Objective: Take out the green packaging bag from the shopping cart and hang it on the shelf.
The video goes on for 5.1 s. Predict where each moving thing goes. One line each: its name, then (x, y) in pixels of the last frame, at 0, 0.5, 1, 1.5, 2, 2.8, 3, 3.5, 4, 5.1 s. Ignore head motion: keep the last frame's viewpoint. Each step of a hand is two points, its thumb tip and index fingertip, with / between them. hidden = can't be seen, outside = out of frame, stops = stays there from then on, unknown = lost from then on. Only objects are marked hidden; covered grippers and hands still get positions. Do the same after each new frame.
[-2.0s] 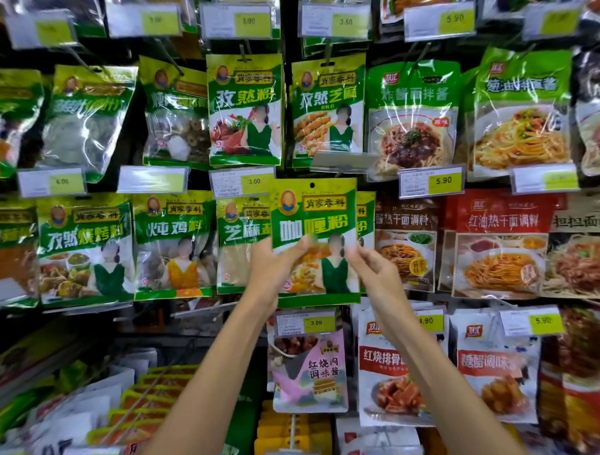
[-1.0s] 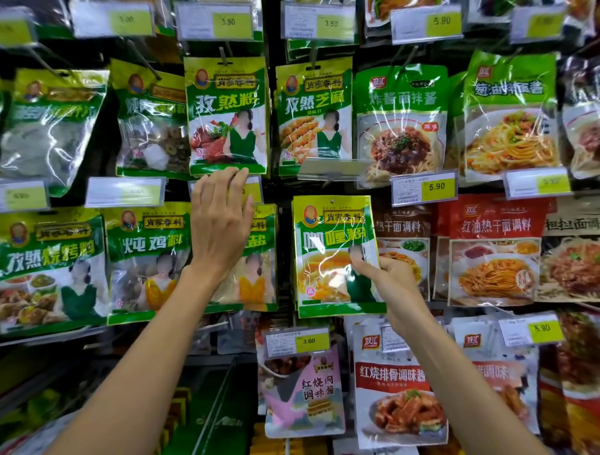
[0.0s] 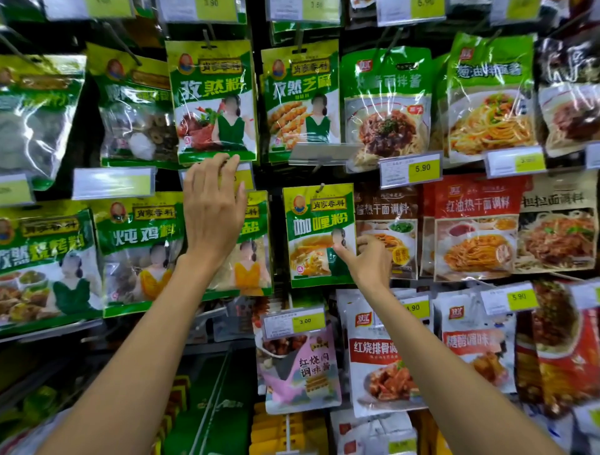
green curry powder packet: (321, 235) (339, 240) hidden hidden hidden hidden hidden hidden hidden hidden
green curry powder packet: hidden hidden outside outside outside outside outside outside outside (311, 251)
green curry powder packet: hidden hidden outside outside outside outside outside outside outside (180, 245)
left hand: (239, 178)/(231, 156) (470, 325)/(467, 329) outside outside outside outside outside outside outside (187, 246)/(167, 245)
right hand: (336, 239)/(357, 255) (558, 357)/(541, 363) outside unknown

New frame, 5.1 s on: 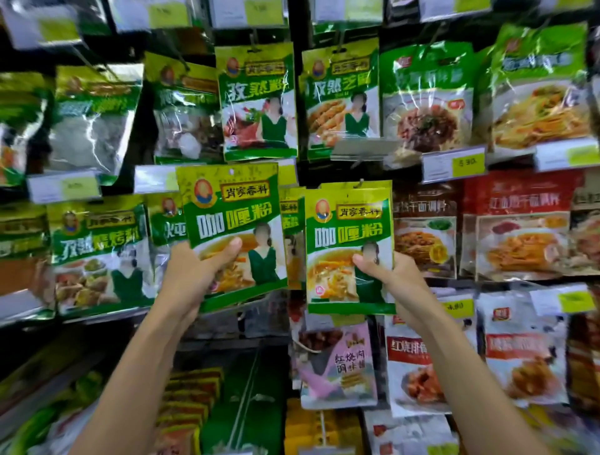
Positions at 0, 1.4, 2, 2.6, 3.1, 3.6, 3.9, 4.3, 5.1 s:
green curry powder packet: (233, 235) (353, 247) (364, 233) (358, 234) (354, 232) (342, 228) stops
left hand: (239, 237)/(215, 238) (374, 253)/(358, 260) (276, 171)/(261, 153) (271, 178)/(263, 156) (273, 178)/(264, 155) (426, 274)/(421, 269) outside outside outside
right hand: (353, 258)/(361, 269) (371, 238)/(367, 252) (379, 217)/(385, 235) (370, 222)/(378, 241) (365, 223)/(389, 239) (533, 305)/(521, 310) outside unknown

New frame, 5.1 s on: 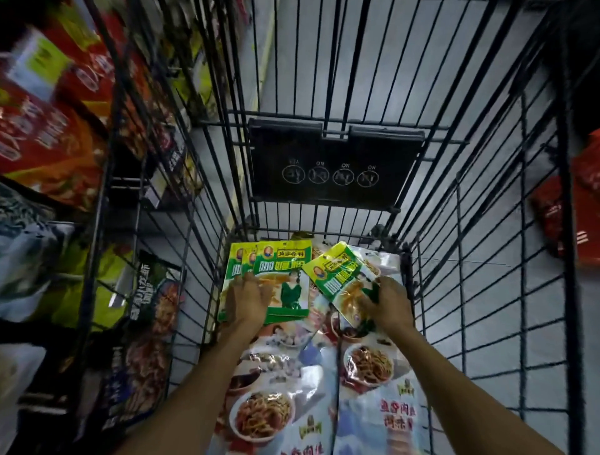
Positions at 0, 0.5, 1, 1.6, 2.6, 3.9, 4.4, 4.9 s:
green curry powder packet: (344, 282) (347, 284) (374, 262) hidden hidden hidden hidden hidden
green curry powder packet: (283, 280) (285, 275) (279, 263) hidden hidden hidden hidden hidden
left hand: (263, 281)/(254, 280) (281, 282)/(263, 277) (279, 264)/(260, 260) unknown
right hand: (358, 297)/(371, 289) (356, 290)/(378, 278) (377, 275)/(387, 271) unknown

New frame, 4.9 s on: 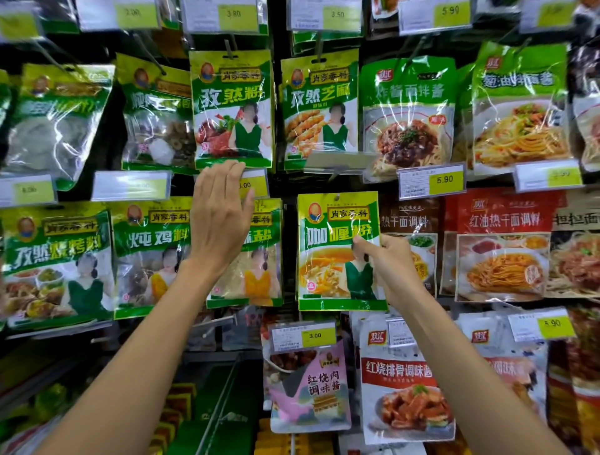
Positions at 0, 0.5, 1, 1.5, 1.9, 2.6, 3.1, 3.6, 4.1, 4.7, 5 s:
left hand: (249, 185)/(236, 165) (248, 186)/(236, 166) (247, 188)/(238, 165) (485, 360)/(486, 358) outside outside outside outside outside outside outside
right hand: (353, 239)/(366, 260) (347, 232)/(359, 254) (352, 241)/(363, 255) (591, 395)/(579, 404) unknown

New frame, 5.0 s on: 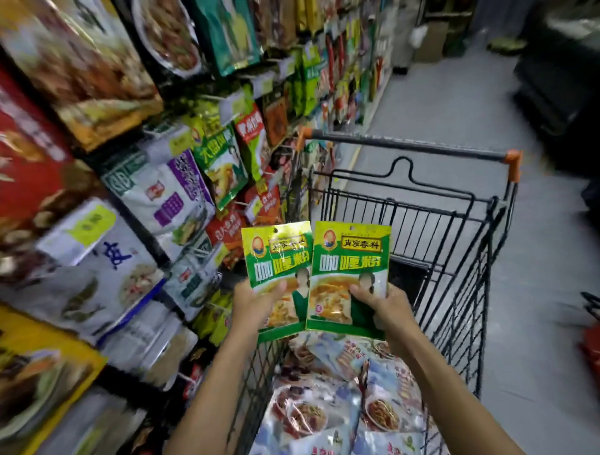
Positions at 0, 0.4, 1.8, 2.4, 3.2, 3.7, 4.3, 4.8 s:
green curry powder packet: (349, 280) (177, 237) hidden hidden hidden hidden hidden hidden
left hand: (286, 279)/(279, 272) outside unknown
right hand: (348, 288)/(353, 290) (174, 261)/(215, 275) unknown

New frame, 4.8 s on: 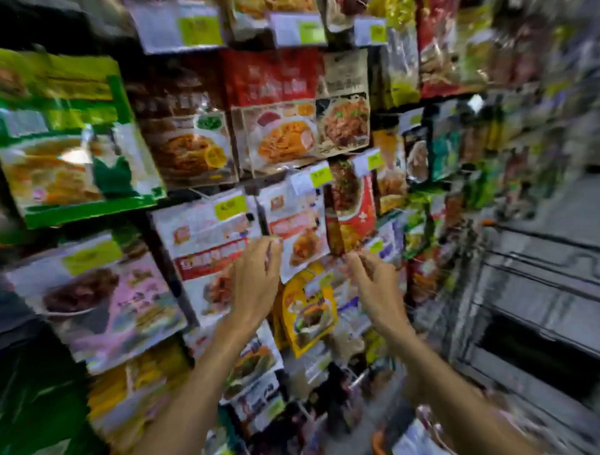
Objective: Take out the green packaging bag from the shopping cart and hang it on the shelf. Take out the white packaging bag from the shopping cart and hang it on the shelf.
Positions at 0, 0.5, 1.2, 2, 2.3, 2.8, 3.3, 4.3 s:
white and blue sauce pouch: hidden outside outside (451, 445) (448, 447) (447, 442) (450, 410) (306, 310)
white and blue sauce pouch: hidden outside outside outside outside outside outside (381, 285)
left hand: (278, 241)/(282, 249) (433, 342)/(435, 347) (442, 443)/(430, 429) (439, 432)/(433, 427) (451, 446)/(440, 436) (450, 444)/(444, 430) (447, 407)/(446, 402) (278, 303)/(285, 325)
right hand: (350, 253)/(342, 268) (550, 396)/(540, 411) outside outside outside outside outside (396, 292)/(395, 296)

